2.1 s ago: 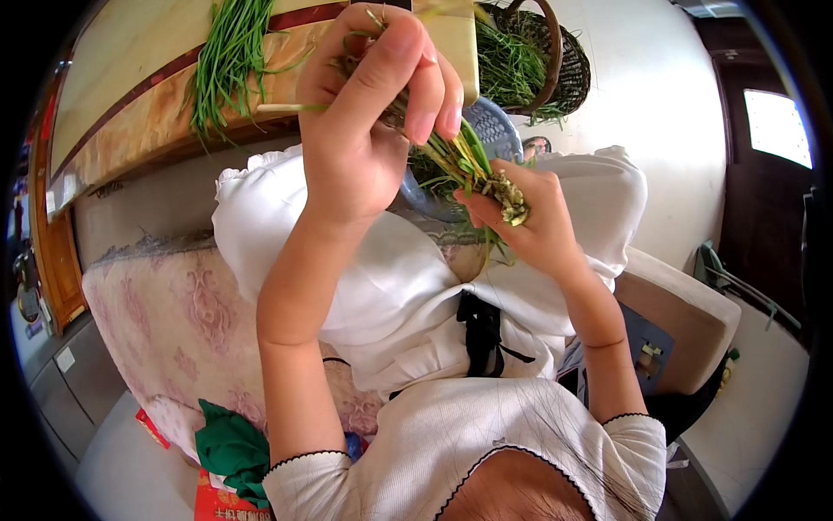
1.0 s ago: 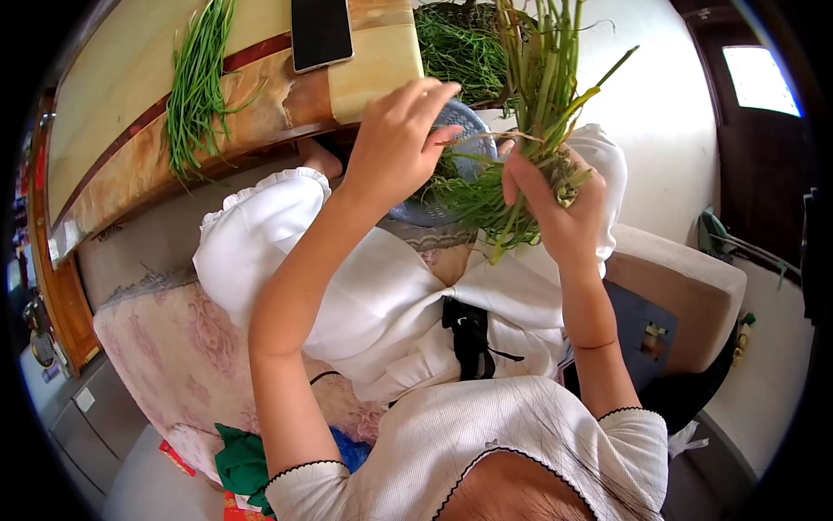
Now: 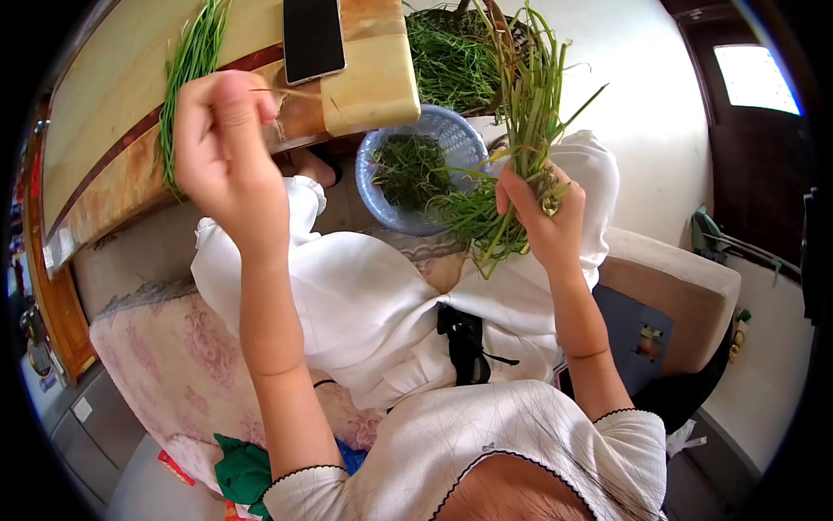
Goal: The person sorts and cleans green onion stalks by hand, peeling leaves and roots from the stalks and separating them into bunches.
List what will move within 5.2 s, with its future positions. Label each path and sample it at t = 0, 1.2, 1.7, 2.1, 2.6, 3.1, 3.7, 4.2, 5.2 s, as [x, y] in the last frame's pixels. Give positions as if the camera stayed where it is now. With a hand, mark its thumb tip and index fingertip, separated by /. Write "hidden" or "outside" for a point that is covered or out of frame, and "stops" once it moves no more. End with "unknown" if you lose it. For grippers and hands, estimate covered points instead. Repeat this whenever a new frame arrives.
bunch of long green onion stalks: [523, 198] [497, 226] [536, 199] [526, 215] [534, 230] [537, 220] [523, 228] [524, 228] [621, 163]
bunch of straggly stalks and wilted leaves: [531, 104] [459, 135] [436, 116] [478, 182] [485, 179] [488, 173] [471, 149] [482, 152] [414, 110]
left hand: [250, 73]/[268, 86] [492, 177]/[502, 202] [446, 166]/[444, 163] [452, 213]/[454, 175] [453, 204]/[458, 172] [481, 211]/[484, 188] [451, 163]/[472, 197] [475, 192]/[472, 186] [423, 120]/[432, 135]
right hand: [505, 174]/[503, 170] [454, 217]/[465, 186] [536, 159]/[545, 140] [495, 177]/[502, 145] [517, 206]/[545, 179] [499, 182]/[522, 150] [496, 200]/[511, 173] [498, 205]/[508, 190] [794, 258]/[774, 235]

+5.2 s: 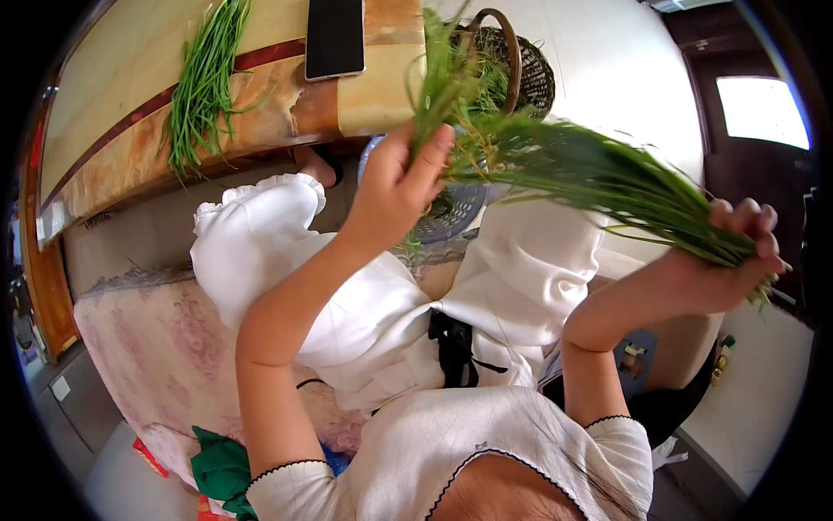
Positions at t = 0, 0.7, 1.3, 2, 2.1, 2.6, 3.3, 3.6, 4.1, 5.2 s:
bunch of long green onion stalks: [618, 182] [568, 219] [578, 222] [590, 203] [612, 190] [703, 184] [513, 208] [523, 218] [519, 229] [638, 168]
bunch of straggly stalks and wilted leaves: [436, 117] [460, 193] [472, 228] [457, 202] [454, 188] [365, 155] [418, 162] [430, 171] [435, 180] [366, 161]
left hand: [445, 127]/[449, 143] [444, 209]/[452, 187] [445, 254]/[474, 211] [432, 227]/[474, 233] [433, 212]/[473, 230] [359, 108]/[392, 135] [436, 185]/[443, 155] [442, 199]/[458, 165] [444, 215]/[464, 184] [353, 103]/[372, 127]
right hand: [776, 272]/[757, 250] [577, 194]/[575, 136] [581, 196]/[558, 167] [693, 193]/[656, 175] [756, 203]/[732, 187] unknown

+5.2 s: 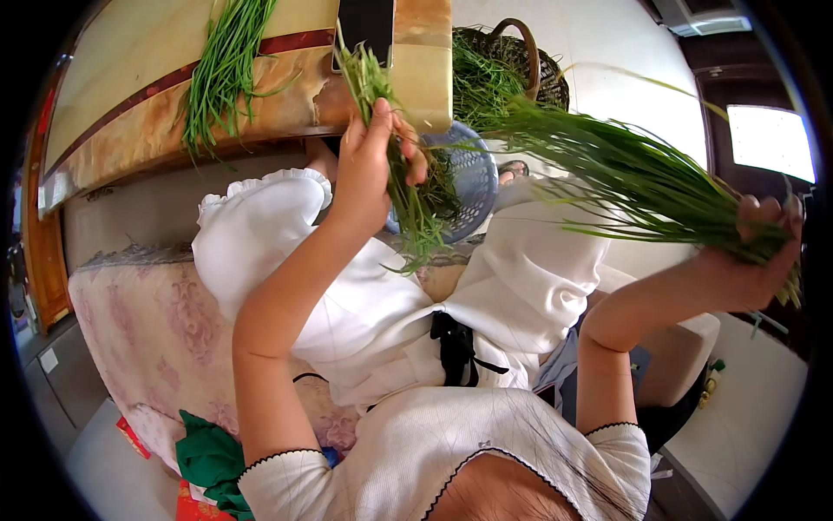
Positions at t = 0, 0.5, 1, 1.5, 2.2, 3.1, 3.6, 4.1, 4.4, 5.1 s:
bunch of long green onion stalks: [651, 189] [596, 216] [596, 224] [597, 222] [588, 201] [625, 189] [679, 177] [593, 205] [568, 211] [565, 204]
bunch of straggly stalks and wilted leaves: [393, 156] [480, 190] [507, 226] [500, 227] [505, 229] [476, 186] [362, 140] [473, 208] [479, 226] [475, 217]
left hand: [386, 99]/[402, 124] [486, 213]/[485, 202] [503, 256]/[513, 230] [491, 265]/[514, 236] [496, 271]/[512, 235] [487, 214]/[484, 213] [384, 127]/[389, 145] [470, 238]/[476, 229] [479, 248]/[483, 233] [476, 242]/[482, 230]
right hand: [795, 236]/[786, 209] [624, 170]/[633, 154] [581, 220]/[572, 188] [595, 209]/[582, 189] [590, 180]/[571, 169] [738, 170]/[729, 155] [783, 204]/[778, 186] [622, 181]/[620, 159] [543, 187]/[548, 168] [561, 181]/[561, 151]

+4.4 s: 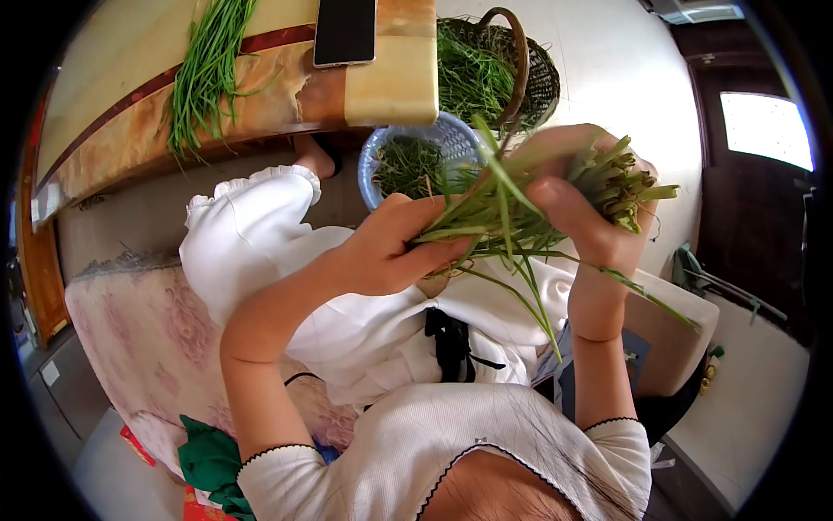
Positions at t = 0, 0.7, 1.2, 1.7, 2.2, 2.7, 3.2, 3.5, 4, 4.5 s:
bunch of long green onion stalks: [560, 202] [556, 194] [595, 183] [709, 153] [694, 206] [658, 182] [632, 160] [607, 179] [529, 202] [457, 166]
bunch of straggly stalks and wilted leaves: [469, 219] [464, 209] [450, 201] [436, 177] [416, 157] [410, 173] stops
left hand: [467, 243]/[471, 227] [463, 237]/[470, 224] [458, 228]/[469, 215] [443, 196]/[442, 203] [422, 164]/[409, 156] [393, 203]/[405, 200] [409, 184]/[414, 181] [465, 146]/[453, 131] [539, 227]/[545, 168] [487, 194]/[490, 173]
right hand: [532, 176]/[536, 156] [551, 170]/[550, 138] [697, 149]/[672, 128] unknown

